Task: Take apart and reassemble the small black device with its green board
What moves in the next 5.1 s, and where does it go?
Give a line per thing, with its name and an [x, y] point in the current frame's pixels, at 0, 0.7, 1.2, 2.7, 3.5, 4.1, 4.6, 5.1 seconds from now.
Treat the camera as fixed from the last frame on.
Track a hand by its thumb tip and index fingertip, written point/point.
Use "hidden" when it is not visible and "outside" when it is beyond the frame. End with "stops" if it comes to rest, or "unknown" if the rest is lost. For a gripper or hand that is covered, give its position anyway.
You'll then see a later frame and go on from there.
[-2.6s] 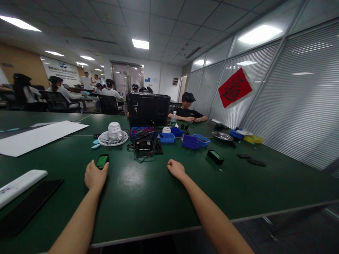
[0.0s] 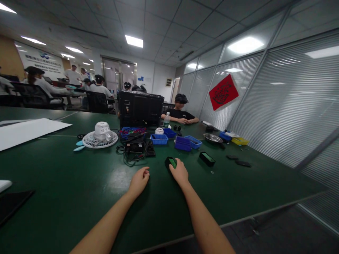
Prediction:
green circuit board: [173, 163] hidden hidden hidden [184, 166] [183, 163] [190, 164] [186, 165]
right hand: [171, 164]/[175, 159] [176, 165]/[180, 160] [180, 161]/[181, 163] [172, 163]/[176, 154] [166, 170]/[163, 166] [181, 164]/[186, 161] [189, 164]/[190, 163] [188, 165]/[188, 162]

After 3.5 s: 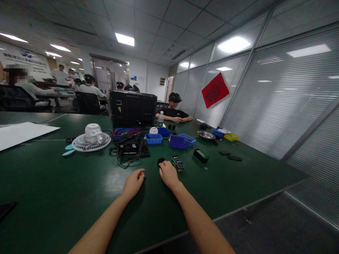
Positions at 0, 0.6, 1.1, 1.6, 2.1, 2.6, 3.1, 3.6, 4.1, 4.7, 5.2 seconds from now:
green circuit board: [178, 164] [178, 161] [184, 161] [180, 163] [181, 161] [182, 161] [178, 161] [178, 160] [179, 159] [167, 160] [166, 162]
right hand: [161, 169]/[158, 166] [175, 162]/[180, 159] [183, 161]/[185, 161] [182, 163]/[183, 160] [182, 161]/[186, 160] [180, 165]/[185, 163] [178, 163]/[181, 160] [177, 163]/[183, 161] [178, 161]/[182, 160] [167, 162]/[169, 163] [167, 163]/[170, 164]

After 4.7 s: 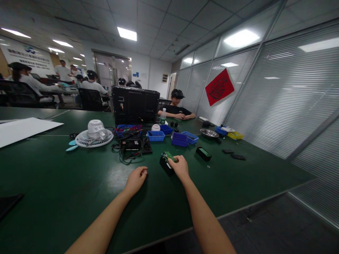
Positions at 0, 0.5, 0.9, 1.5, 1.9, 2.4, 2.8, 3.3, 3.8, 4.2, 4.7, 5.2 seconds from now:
small black plastic case: [166, 165] [166, 165] [166, 165] [167, 165] [166, 164] [166, 163] [162, 164] [161, 166] [160, 167] [160, 169] [159, 170] [155, 169]
green circuit board: [169, 157] [169, 159] [169, 159] [168, 159] [168, 160] [167, 161] [163, 163] [161, 164] [160, 164] [160, 165] [159, 166] [155, 166]
right hand: [170, 159]/[172, 161] [169, 161]/[172, 161] [169, 161]/[172, 161] [168, 162]/[172, 162] [167, 163]/[171, 162] [165, 166]/[169, 159] [160, 169]/[166, 158] [162, 168]/[161, 162] [158, 171]/[160, 165] [157, 171]/[159, 160] [158, 172]/[159, 157] [154, 173]/[157, 157]

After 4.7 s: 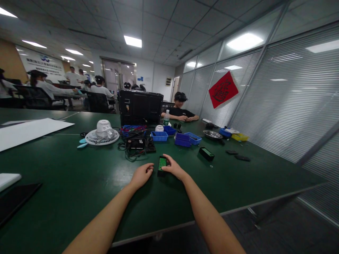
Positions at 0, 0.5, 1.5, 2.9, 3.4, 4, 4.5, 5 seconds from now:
small black plastic case: [163, 167] [159, 166] [133, 170] [117, 174] [132, 171] [153, 170] [153, 170] [164, 162]
green circuit board: [163, 164] [159, 164] [132, 170] [117, 171] [132, 169] [153, 168] [154, 168] [165, 160]
left hand: [151, 170]/[154, 165] [150, 170]/[155, 165] [132, 178]/[129, 163] [113, 183]/[109, 173] [127, 172]/[128, 165] [145, 175]/[149, 170] [146, 178]/[151, 170] [147, 181]/[153, 172]
right hand: [162, 169]/[163, 155] [158, 170]/[161, 155] [167, 158]/[166, 159] [164, 162]/[164, 163] [162, 164]/[162, 165] [165, 162]/[161, 161] [163, 164]/[156, 164] [164, 164]/[168, 154]

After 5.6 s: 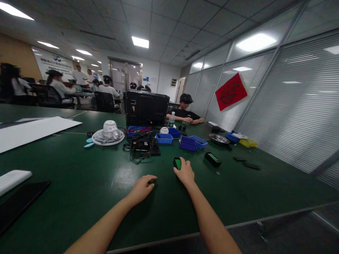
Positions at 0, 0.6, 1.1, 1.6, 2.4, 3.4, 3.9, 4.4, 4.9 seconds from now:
small black plastic case: [178, 164] [184, 165] [186, 165] [193, 164] [179, 163] [173, 165] stops
green circuit board: [179, 164] hidden hidden hidden [194, 165] [191, 164] [186, 165] [192, 164] [189, 164]
right hand: [175, 168]/[181, 158] [187, 163]/[189, 162] [186, 164]/[189, 161] [191, 163]/[200, 164] [182, 167]/[181, 158] [196, 162]/[197, 166] [189, 162]/[195, 163] [191, 166]/[196, 163] [188, 167]/[193, 163]

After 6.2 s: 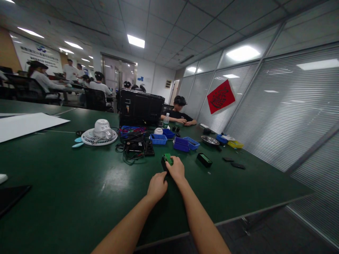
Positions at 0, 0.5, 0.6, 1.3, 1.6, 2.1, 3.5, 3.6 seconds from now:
small black plastic case: [166, 164] [166, 164] [166, 164] [166, 165] [160, 166] [154, 167] [87, 169] [88, 169]
green circuit board: [168, 159] [168, 161] [168, 161] [167, 162] [160, 164] [153, 166] [87, 168] [88, 168]
left hand: [164, 181]/[167, 172] [165, 181]/[168, 172] [165, 182]/[168, 173] [163, 179]/[164, 169] [163, 176]/[160, 165] [155, 174]/[151, 163] [93, 171]/[77, 165] [92, 173]/[82, 166]
right hand: [168, 162]/[170, 158] [167, 163]/[170, 159] [167, 163]/[170, 159] [168, 163]/[170, 160] [163, 164]/[163, 167] [161, 165]/[159, 171] [164, 168]/[162, 171] [163, 168]/[162, 171]

